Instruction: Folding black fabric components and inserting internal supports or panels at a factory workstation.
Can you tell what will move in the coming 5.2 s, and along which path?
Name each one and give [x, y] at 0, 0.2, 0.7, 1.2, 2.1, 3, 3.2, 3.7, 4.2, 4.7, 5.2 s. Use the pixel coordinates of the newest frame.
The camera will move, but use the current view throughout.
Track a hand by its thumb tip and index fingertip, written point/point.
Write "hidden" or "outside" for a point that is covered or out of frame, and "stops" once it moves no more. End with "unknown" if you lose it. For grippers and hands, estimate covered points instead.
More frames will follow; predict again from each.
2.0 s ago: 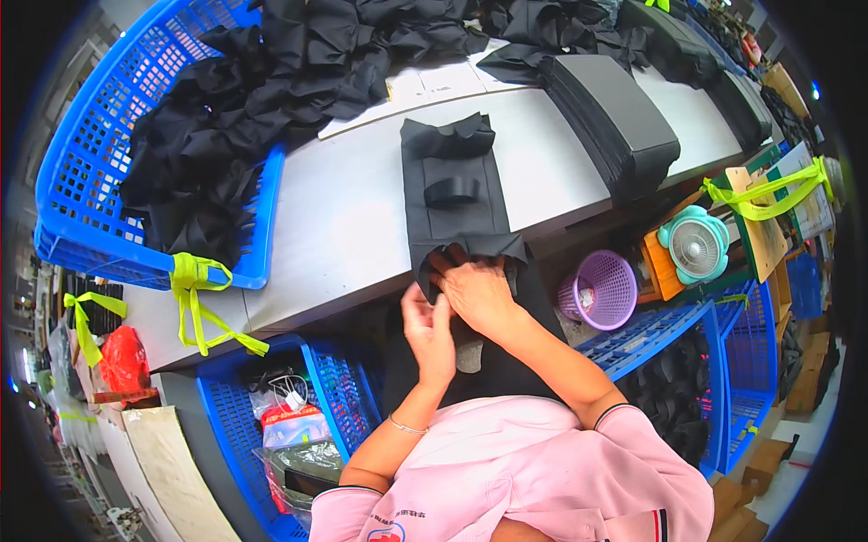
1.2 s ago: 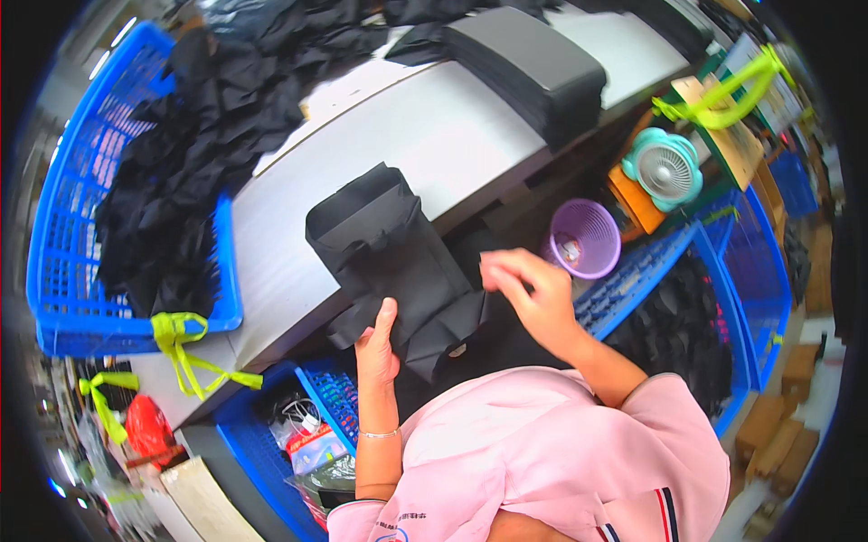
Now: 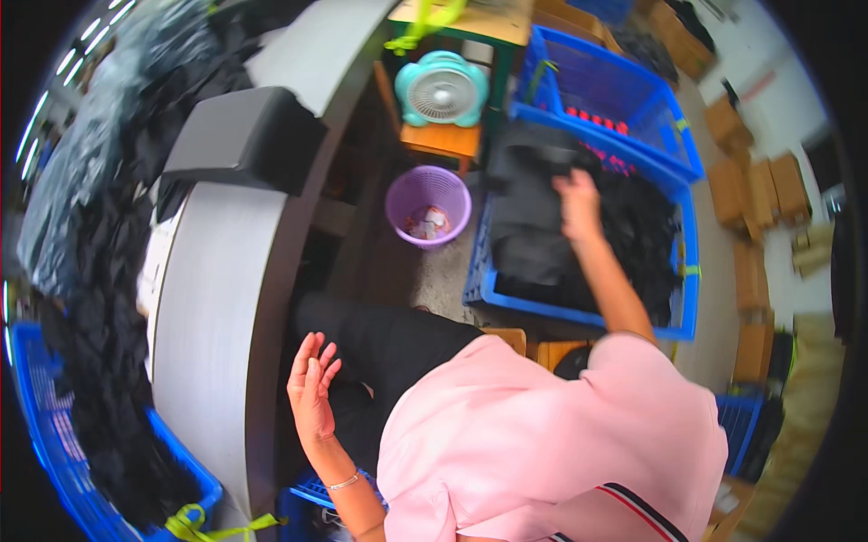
black fabric pouch with loop handle: [532, 203] [651, 139] hidden hidden hidden hidden hidden hidden hidden hidden hidden
black fabric pouch with loop handle: [170, 199] [170, 199] [170, 199] [174, 187] [182, 385] [237, 390] [232, 380] [240, 424] [272, 428] [307, 430] [289, 402]
left hand: [313, 358]/[311, 336] [333, 353]/[337, 334] [339, 390]/[340, 376] [348, 402]/[350, 389] [272, 405]/[254, 394] [248, 403]/[247, 395] [206, 381]/[211, 374] [198, 404]/[200, 398] [245, 405]/[242, 404] [305, 414]/[303, 391] [348, 397]/[338, 364]
right hand: [556, 180]/[559, 176] [668, 145]/[693, 147] [280, 252]/[267, 248] [199, 216]/[197, 204] [265, 395]/[256, 385] [234, 383]/[223, 381] [241, 388]/[237, 391] [311, 378]/[299, 356] [288, 388]/[278, 388] [268, 375]/[265, 372] [313, 446]/[317, 443]

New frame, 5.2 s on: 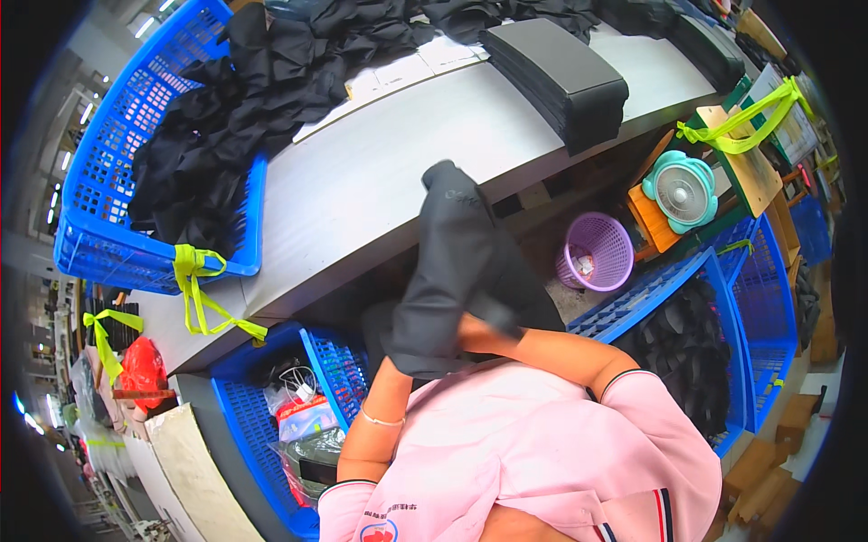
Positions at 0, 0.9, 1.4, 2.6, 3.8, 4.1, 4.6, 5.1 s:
black fabric pouch with loop handle: [448, 271] [417, 329] [391, 301] [388, 223] [369, 214] [391, 246] [359, 231] [357, 147]
left hand: [485, 314]/[498, 284] [439, 308]/[417, 262] [432, 328]/[418, 287] [397, 292]/[414, 267] unknown
right hand: [389, 321]/[389, 322] [446, 249]/[458, 240] [444, 250]/[447, 243] [471, 198]/[471, 213] [446, 223]/[443, 180] [464, 219]/[454, 196] [462, 249]/[451, 240] [412, 94]/[406, 85]

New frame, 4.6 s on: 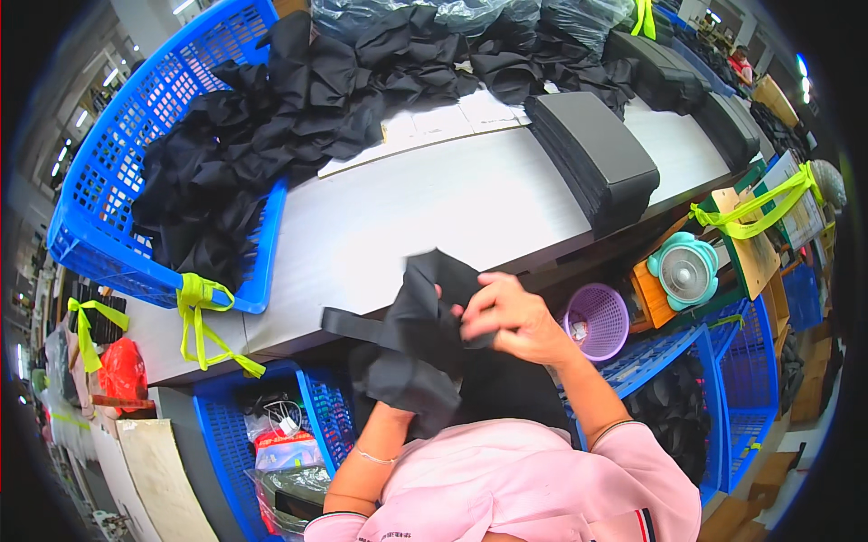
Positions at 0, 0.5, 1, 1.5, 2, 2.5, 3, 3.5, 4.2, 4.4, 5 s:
black fabric pouch with loop handle: [422, 339] [408, 220] [412, 210] [399, 209] [393, 216] [370, 214] [398, 212] [396, 207] [387, 216] stops
dark gray support panel: [601, 135] [601, 135] [601, 135] [601, 135] [601, 135] [601, 135] [601, 135] [601, 135] [487, 165] [392, 279] [449, 319]
right hand: [487, 331]/[479, 322] [457, 157]/[450, 145] [434, 260]/[436, 241] [442, 246]/[431, 232] [441, 241]/[434, 241] [452, 238]/[464, 221] [472, 238]/[472, 224] [550, 185]/[557, 167] [528, 246]/[533, 243] [457, 348]/[458, 334] [476, 355]/[473, 328]

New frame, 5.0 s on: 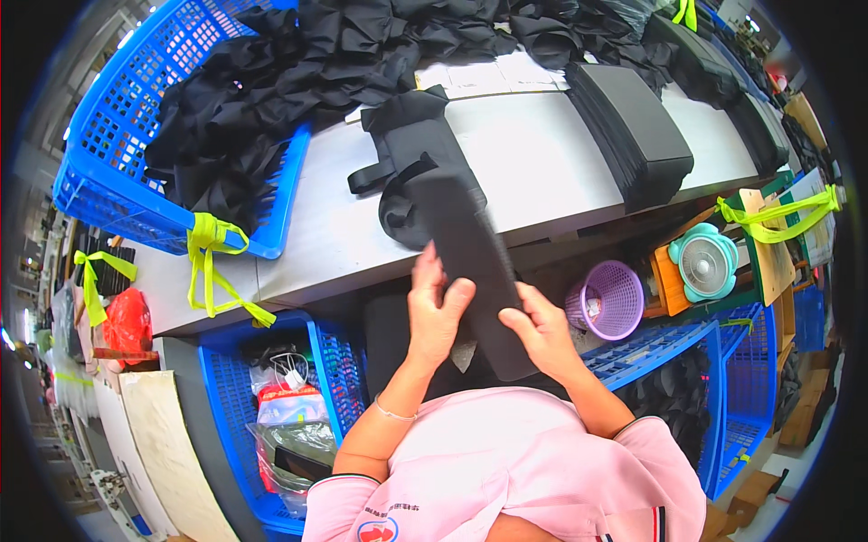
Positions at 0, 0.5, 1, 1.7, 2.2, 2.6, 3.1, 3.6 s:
black fabric pouch with loop handle: [414, 156] [435, 141] [491, 178] [513, 188] [511, 197] [510, 201] [504, 197] [497, 196]
dark gray support panel: [475, 275] [478, 265] [496, 273] [524, 286] [516, 290] hidden hidden hidden
left hand: [464, 279]/[458, 253] [406, 212]/[407, 176] [497, 281]/[521, 247] [476, 276]/[485, 225] [497, 286]/[494, 237] [482, 295]/[487, 243] [478, 285]/[478, 237] [469, 298]/[464, 241]
right hand: [500, 315]/[498, 286] [510, 301]/[510, 262] [490, 248]/[489, 245] [527, 223]/[511, 212] [526, 226]/[502, 224] [514, 221]/[495, 221] [516, 222]/[497, 213] [513, 218]/[492, 211]

